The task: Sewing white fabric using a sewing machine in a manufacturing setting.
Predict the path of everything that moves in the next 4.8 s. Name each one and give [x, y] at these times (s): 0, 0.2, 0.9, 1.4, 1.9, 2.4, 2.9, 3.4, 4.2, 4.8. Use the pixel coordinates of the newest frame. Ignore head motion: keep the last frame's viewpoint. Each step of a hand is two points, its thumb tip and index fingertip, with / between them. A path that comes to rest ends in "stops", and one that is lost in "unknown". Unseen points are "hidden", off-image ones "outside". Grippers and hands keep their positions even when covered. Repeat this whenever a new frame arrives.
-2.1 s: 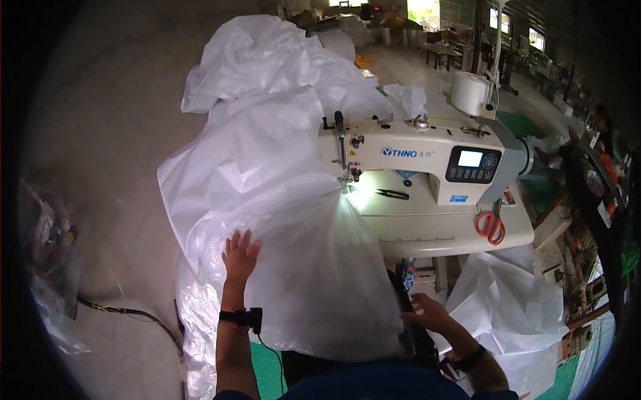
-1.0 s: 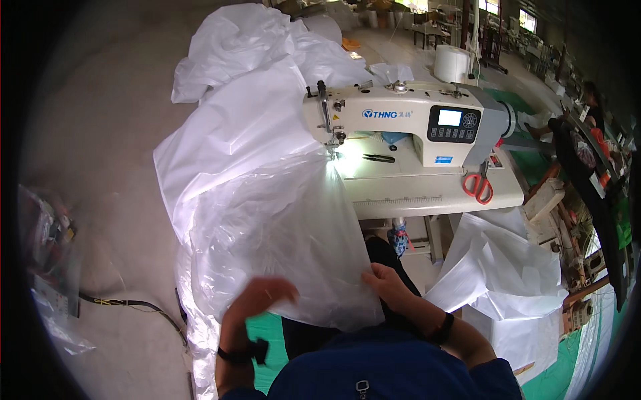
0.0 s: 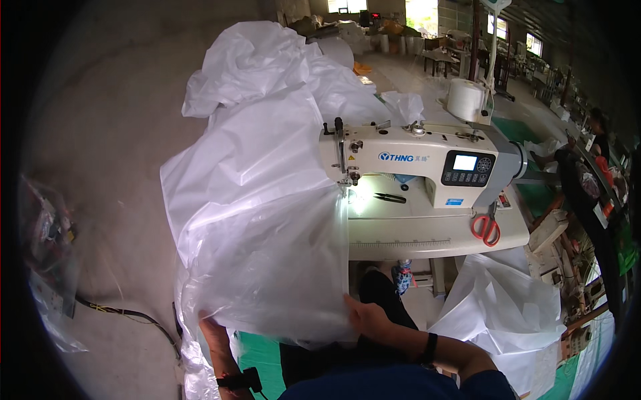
large white fabric sheet with clear plastic layer: [262, 210] [262, 208] [259, 188] [254, 182] [258, 183] [263, 180] [259, 182] [258, 178] [256, 162] [257, 164]
left hand: [203, 308]/[207, 296] [197, 291]/[205, 278] [206, 245]/[211, 248] [224, 236]/[214, 226] [328, 264]/[328, 247] [339, 252]/[340, 246] [347, 264]/[346, 250] [253, 249]/[259, 231] [249, 223]/[254, 209] [340, 229]/[342, 222]
right hand: [353, 314]/[347, 296] [350, 299]/[344, 280] [350, 240]/[349, 240] [347, 225]/[348, 216] [347, 241]/[346, 242] [347, 245]/[343, 242] [346, 241]/[345, 242] [347, 248]/[349, 234] [351, 218]/[349, 213] [355, 223]/[351, 218]

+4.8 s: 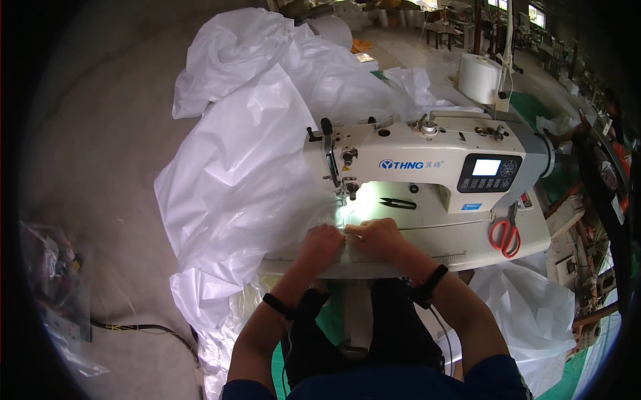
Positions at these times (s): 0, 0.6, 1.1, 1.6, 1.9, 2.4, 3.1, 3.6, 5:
large white fabric sheet with clear plastic layer: [240, 178] [238, 177] [237, 174] [237, 176] [238, 178] [236, 182] [236, 182] [231, 181] [241, 239]
left hand: [340, 243]/[343, 235] [341, 222]/[343, 218] [314, 218]/[310, 214] [337, 216]/[334, 213] [333, 212]/[329, 209] [334, 227]/[344, 215] [331, 216]/[340, 204] [275, 225]/[275, 222] [200, 252]/[188, 246]
right hand: [357, 236]/[352, 229] [350, 219]/[351, 216] [350, 212]/[353, 220] [349, 212]/[354, 220] [348, 210]/[352, 219] [357, 219]/[354, 213] [356, 215]/[354, 209] [359, 224]/[358, 213] [322, 356]/[318, 352]

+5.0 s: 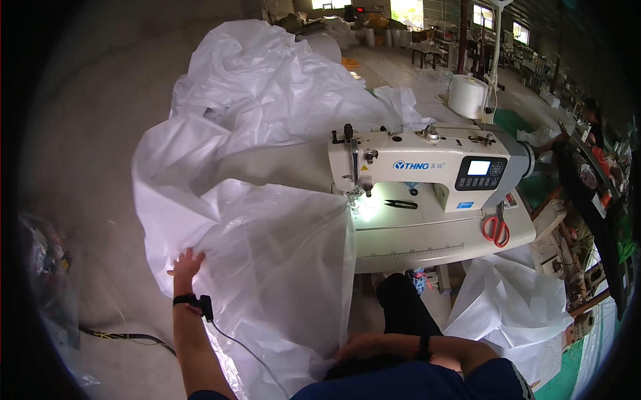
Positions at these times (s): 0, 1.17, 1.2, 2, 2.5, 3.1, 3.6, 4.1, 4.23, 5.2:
large white fabric sheet with clear plastic layer: [250, 240] [252, 283] [252, 284] [258, 282] [258, 267] [259, 255] [257, 260] [253, 295] [258, 304] [267, 300]
left hand: [204, 255]/[190, 249] [310, 296]/[306, 294] [309, 294]/[306, 292] [367, 308]/[364, 304] [282, 272]/[268, 257] [279, 225]/[270, 209] [298, 265]/[294, 255] [311, 375]/[309, 366] [331, 387]/[330, 381] [307, 303]/[300, 308]
right hand: [337, 353]/[331, 351] [355, 308]/[358, 298] [355, 308]/[358, 299] [362, 283]/[364, 276] [361, 280]/[363, 260] [356, 231]/[357, 221] [355, 315]/[354, 311] [329, 332]/[326, 329] [332, 341]/[327, 338] [370, 296]/[367, 298]

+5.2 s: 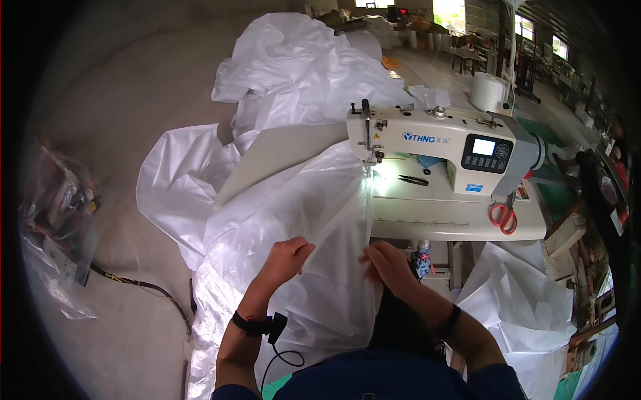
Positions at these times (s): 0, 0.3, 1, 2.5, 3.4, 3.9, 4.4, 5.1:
large white fabric sheet with clear plastic layer: [275, 240] [281, 228] [283, 228] [286, 212] [302, 203] [306, 206] [303, 213] [284, 231]
left hand: [310, 249]/[304, 254] [315, 250]/[309, 255] [339, 263]/[339, 261] [360, 298]/[348, 287] [329, 278]/[324, 270] [341, 315]/[335, 301] [309, 307]/[307, 301] [297, 330]/[289, 317]
right hand: [369, 253]/[367, 257] [354, 224]/[346, 225] [359, 261]/[373, 242] [367, 209]/[371, 204] [346, 294]/[343, 295] [349, 291]/[342, 296] [341, 306]/[335, 306] [347, 319]/[343, 317]

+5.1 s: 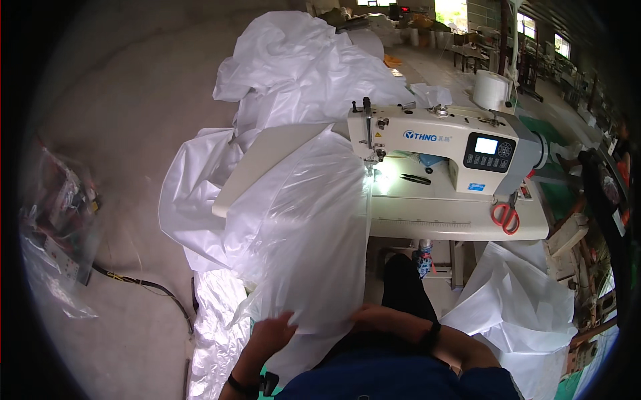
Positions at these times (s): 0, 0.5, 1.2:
large white fabric sheet with clear plastic layer: [285, 230] [290, 218] [296, 211]
left hand: [297, 329]/[290, 316] [312, 233]/[308, 229] [316, 219]/[315, 232]
right hand: [348, 318]/[344, 317] [359, 282]/[355, 286] [349, 221]/[346, 225]

